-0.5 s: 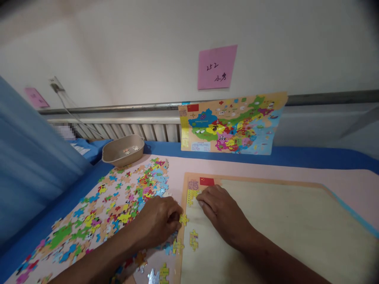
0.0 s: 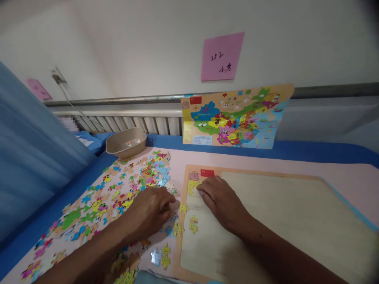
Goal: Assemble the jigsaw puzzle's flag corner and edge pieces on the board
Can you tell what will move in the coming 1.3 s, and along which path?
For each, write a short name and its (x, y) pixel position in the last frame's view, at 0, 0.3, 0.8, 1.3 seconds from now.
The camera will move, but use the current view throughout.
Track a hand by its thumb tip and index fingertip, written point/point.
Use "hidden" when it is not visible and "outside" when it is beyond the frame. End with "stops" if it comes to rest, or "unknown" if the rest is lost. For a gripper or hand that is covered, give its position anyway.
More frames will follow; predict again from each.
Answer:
left hand: (164, 208)/(169, 211) (140, 240)/(146, 234) outside outside

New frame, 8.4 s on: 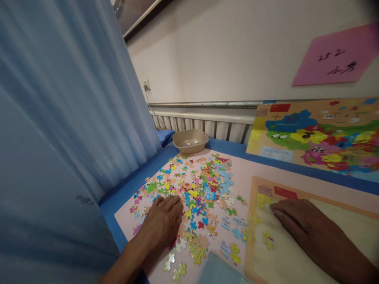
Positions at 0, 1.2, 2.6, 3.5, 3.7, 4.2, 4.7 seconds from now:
pale yellow jigsaw piece: hidden (190, 213) (174, 219) stops
left hand: (178, 212)/(185, 210) (184, 215)/(185, 220) (167, 219)/(170, 227) (167, 243)/(170, 250) (175, 246)/(175, 254) (170, 240)/(166, 260) (178, 236)/(183, 244)

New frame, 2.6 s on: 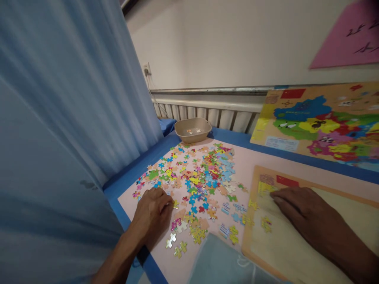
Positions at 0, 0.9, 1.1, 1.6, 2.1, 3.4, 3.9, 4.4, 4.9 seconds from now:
left hand: (169, 203)/(172, 211) (169, 225)/(172, 231) (176, 228)/(176, 235) (172, 223)/(169, 239) (180, 219)/(184, 226) (178, 218)/(181, 224) (188, 225)/(190, 237) (186, 221)/(187, 231) (187, 234)/(189, 245)

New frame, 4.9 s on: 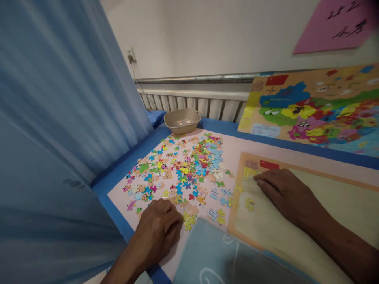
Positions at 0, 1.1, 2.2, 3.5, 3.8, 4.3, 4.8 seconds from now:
left hand: (177, 221)/(179, 230) (175, 215)/(175, 219) (169, 214)/(171, 218) (174, 213)/(174, 221) (172, 213)/(175, 219) (170, 211)/(173, 218) (174, 213)/(177, 220)
right hand: (259, 180)/(255, 182) (267, 176)/(260, 182) (262, 179)/(257, 181) stops

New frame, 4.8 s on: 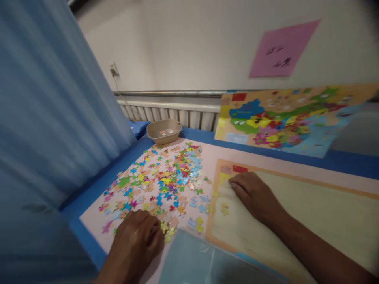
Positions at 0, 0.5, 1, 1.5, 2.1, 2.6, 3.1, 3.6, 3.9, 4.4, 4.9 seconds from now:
yellow jigsaw piece: hidden (205, 203) (225, 188) stops
left hand: (153, 227)/(156, 235) (192, 198)/(195, 203) (214, 186)/(214, 190) (215, 185)/(213, 190) (215, 185)/(213, 189) (215, 185)/(214, 192) (214, 188)/(213, 195) (213, 183)/(212, 192) (212, 184)/(214, 191) stops
right hand: (232, 183)/(230, 187) (234, 182)/(230, 187) (232, 184)/(229, 189) (230, 187)/(229, 192) (228, 187)/(227, 192) (229, 187)/(227, 192) (230, 189)/(229, 194) stops

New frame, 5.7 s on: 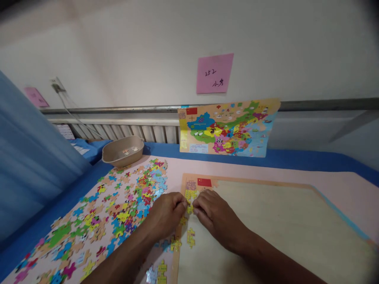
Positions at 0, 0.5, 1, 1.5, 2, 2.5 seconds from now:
left hand: (184, 203)/(184, 213) (185, 200)/(185, 207) (184, 206)/(184, 209) (186, 203)/(186, 209) (185, 197)/(182, 200) (185, 202)/(186, 202)
right hand: (195, 208)/(196, 213) (194, 208)/(197, 215) (197, 213)/(189, 209) (197, 211)/(193, 214) (194, 208)/(191, 202) (193, 207)/(185, 201)

